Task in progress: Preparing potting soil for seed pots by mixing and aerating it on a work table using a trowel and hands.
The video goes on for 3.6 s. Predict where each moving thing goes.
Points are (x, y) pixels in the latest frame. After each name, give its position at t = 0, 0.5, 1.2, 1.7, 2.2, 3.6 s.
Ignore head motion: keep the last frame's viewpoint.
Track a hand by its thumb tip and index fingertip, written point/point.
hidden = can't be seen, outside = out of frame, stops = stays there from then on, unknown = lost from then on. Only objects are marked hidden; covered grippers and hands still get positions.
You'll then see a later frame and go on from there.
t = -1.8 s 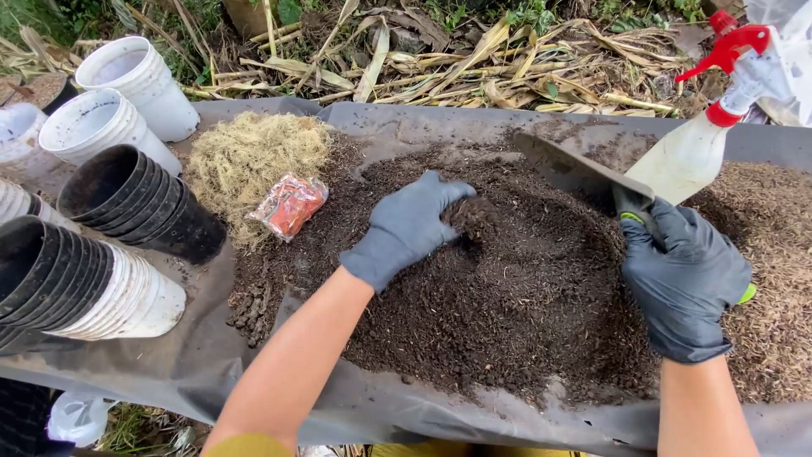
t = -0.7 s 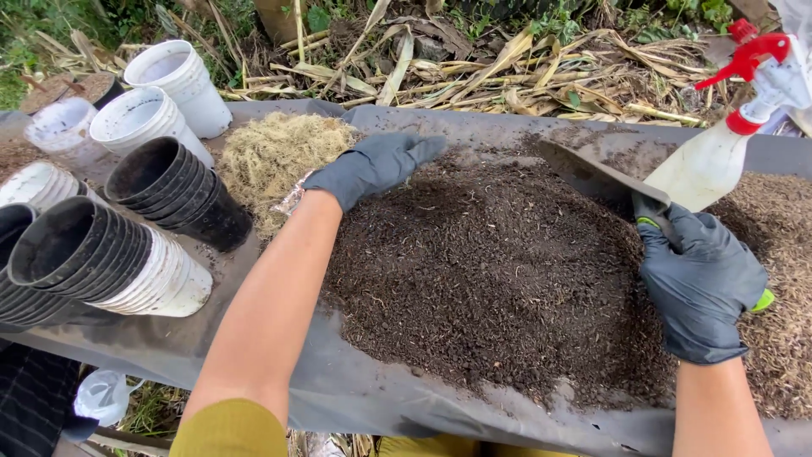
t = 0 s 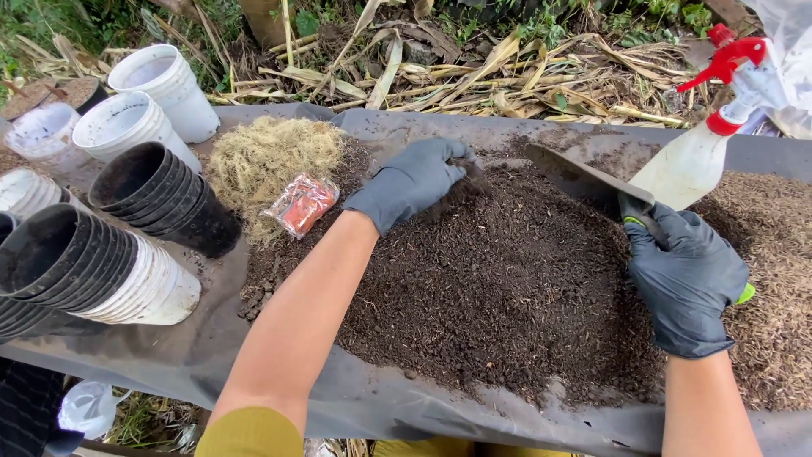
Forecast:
metal trowel with green handle: (615, 194) (612, 198) (607, 202) stops
pile of dark potting soil: (488, 277) (489, 272) (479, 268) (479, 268) (479, 268) (471, 273)
small pale fiber strand: hidden (456, 249) (456, 249) (461, 251) (343, 148) hidden
left hand: (465, 171)/(480, 176) (427, 279)/(416, 195) (454, 253)/(465, 236) (452, 245)/(452, 240) (330, 150)/(324, 141) (391, 208)/(374, 189)
right hand: (633, 216)/(642, 209) (630, 221)/(643, 209) (624, 223)/(636, 212) (622, 224)/(634, 210) (620, 224)/(636, 211) (617, 216)/(628, 214)

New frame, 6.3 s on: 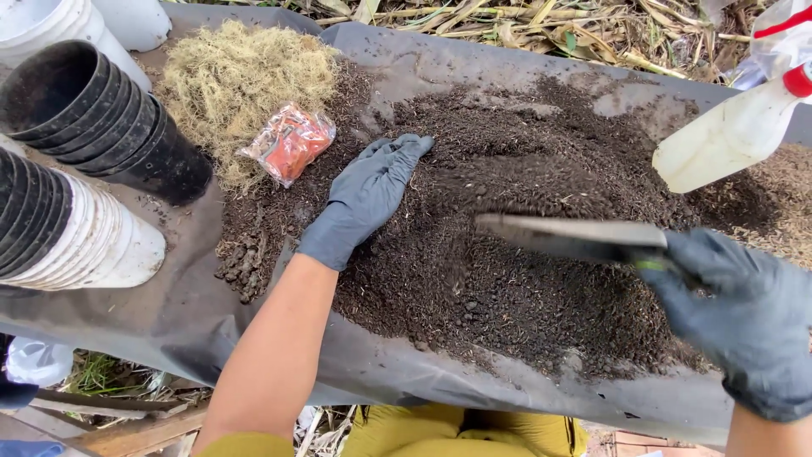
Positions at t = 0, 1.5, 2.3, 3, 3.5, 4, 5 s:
metal trowel with green handle: (615, 242) (575, 331) (617, 262) (792, 274) (715, 267) (721, 163) (638, 121)
pile of dark potting soil: (514, 228) (524, 228) (518, 234) (537, 237) (529, 239) (533, 235) (534, 244)
left hand: (415, 150)/(430, 137) (404, 130)/(425, 139) (401, 136)/(420, 136) (407, 201)/(377, 148) (406, 241)/(351, 173) (474, 184)/(441, 116) (445, 173)/(452, 125)
right hand: (668, 269)/(680, 301) (625, 352)/(608, 328) (641, 276)/(663, 299) (793, 301)/(798, 333) (711, 285)/(711, 304) (736, 198)/(747, 222) (652, 151)/(675, 171)

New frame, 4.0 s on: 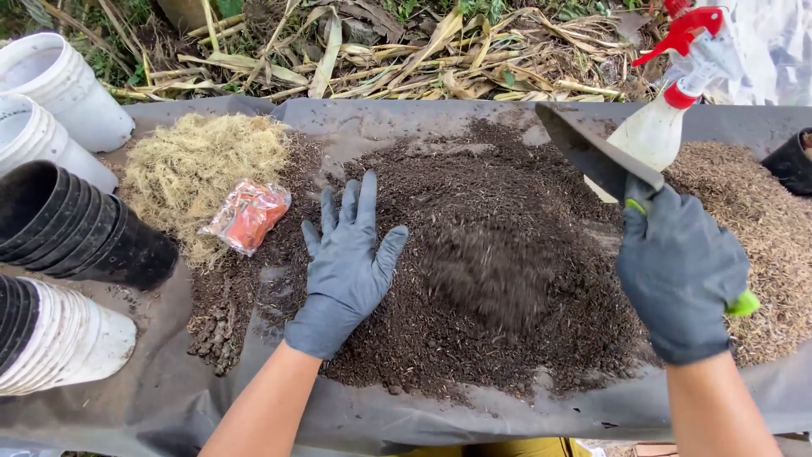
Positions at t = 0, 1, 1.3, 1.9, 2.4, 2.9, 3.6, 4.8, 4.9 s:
metal trowel with green handle: (622, 175) (536, 152) (527, 178) (585, 207) (588, 261) (616, 293) (547, 134) (498, 142) (515, 138)
pile of dark potting soil: (476, 264) (468, 274) (466, 271) (469, 264) (465, 264) (479, 261) (477, 268) (467, 278) (471, 281)
left hand: (405, 229)/(371, 172) (374, 224)/(378, 180) (425, 249)/(406, 183) (382, 249)/(395, 224) (356, 210)/(353, 185) (354, 208)/(354, 189) (343, 203)/(345, 187) (320, 197)/(333, 170) (325, 194)/(345, 176)
right hand: (639, 203)/(658, 222) (552, 176)/(578, 189) (548, 191)/(555, 185) (608, 235)/(610, 216) (623, 281)/(617, 261) (652, 306)/(656, 298) (560, 138)/(587, 162) (514, 145)/(519, 128) (532, 148)/(550, 135)

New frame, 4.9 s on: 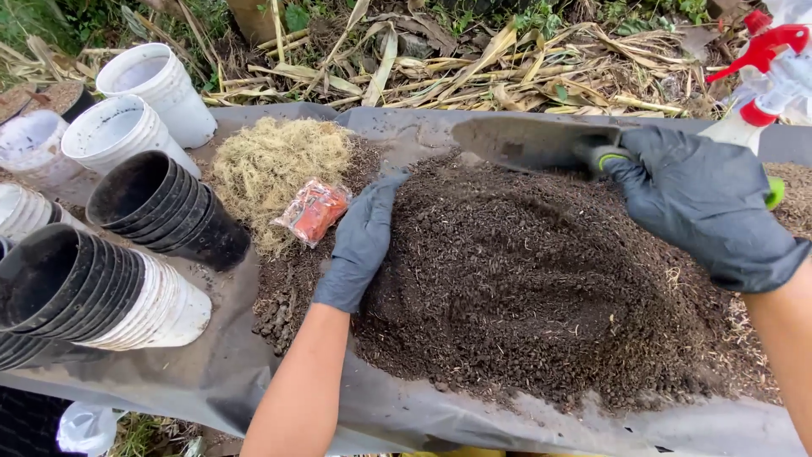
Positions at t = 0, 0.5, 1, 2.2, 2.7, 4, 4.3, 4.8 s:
metal trowel with green handle: (579, 146) (606, 237) (616, 237) (591, 354) (649, 298) (646, 348) (602, 241) (636, 208)
left hand: (390, 191)/(407, 176) (428, 239)/(440, 215) (457, 240)/(456, 193) (433, 218)/(442, 190) (434, 216)/(440, 195) (433, 217)/(443, 194) (432, 213)/(444, 189) (416, 204)/(415, 178)
right hand: (597, 157)/(615, 144) (639, 245)/(650, 266) (648, 252)/(644, 257) (633, 366)/(627, 334) (680, 318)/(684, 298) (674, 353)/(675, 336) (631, 243)/(638, 233) (648, 223)/(672, 216)

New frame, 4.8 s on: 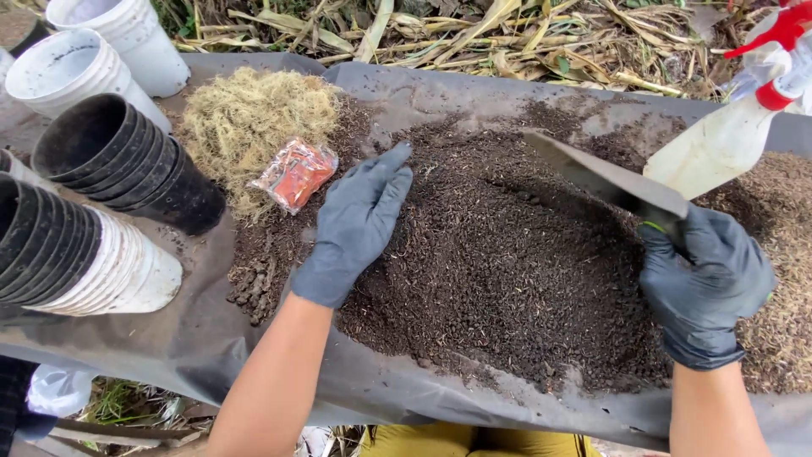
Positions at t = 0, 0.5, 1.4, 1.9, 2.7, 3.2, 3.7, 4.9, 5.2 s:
metal trowel with green handle: (634, 197) (636, 199) (630, 201) (589, 208) (514, 133) (548, 156) (643, 175) stops
left hand: (405, 179)/(406, 150) (425, 265)/(376, 187) (451, 241)/(475, 235) (414, 199)/(431, 159) (398, 156)/(368, 137) (382, 156)/(394, 131) (493, 232)/(488, 163) (525, 239)/(536, 175) (511, 191)/(509, 150)
right hand: (645, 213)/(670, 207) (650, 211)/(671, 201) (653, 220)/(674, 205) (629, 216)/(641, 203) (530, 142)/(536, 136) (579, 161)/(578, 150) (660, 194)/(677, 177) (656, 199)/(671, 177) (654, 201)/(671, 177)

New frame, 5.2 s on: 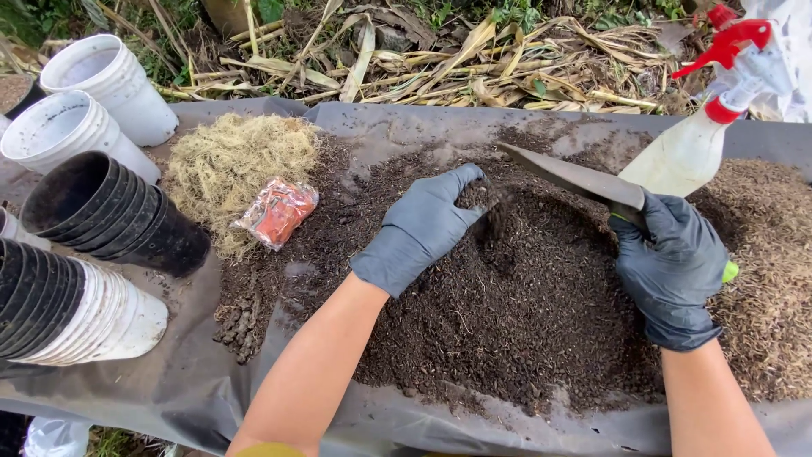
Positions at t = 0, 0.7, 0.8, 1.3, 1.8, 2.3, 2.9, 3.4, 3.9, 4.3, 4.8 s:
metal trowel with green handle: (605, 190) (609, 190) (610, 188) (610, 190) (604, 190) (606, 191) (602, 190) (605, 191) (609, 200) (569, 199) (442, 162)
left hand: (483, 212)/(479, 173) (485, 178)/(476, 193) (474, 175)/(465, 196) (469, 213)/(502, 180) (484, 251)/(502, 189) (475, 184)/(492, 159) (515, 253)/(508, 166) (493, 175)/(481, 168) (457, 210)/(465, 180) (362, 185)/(370, 158) (362, 181)/(345, 168)
right hand: (622, 212)/(635, 188) (626, 210)/(639, 188) (626, 210)/(640, 189) (627, 209)/(640, 190) (621, 213)/(633, 189) (624, 211)/(638, 190) (621, 212)/(632, 190) (623, 211)/(636, 190) (625, 217)/(637, 213) (590, 224)/(604, 218) (458, 169)/(460, 157)

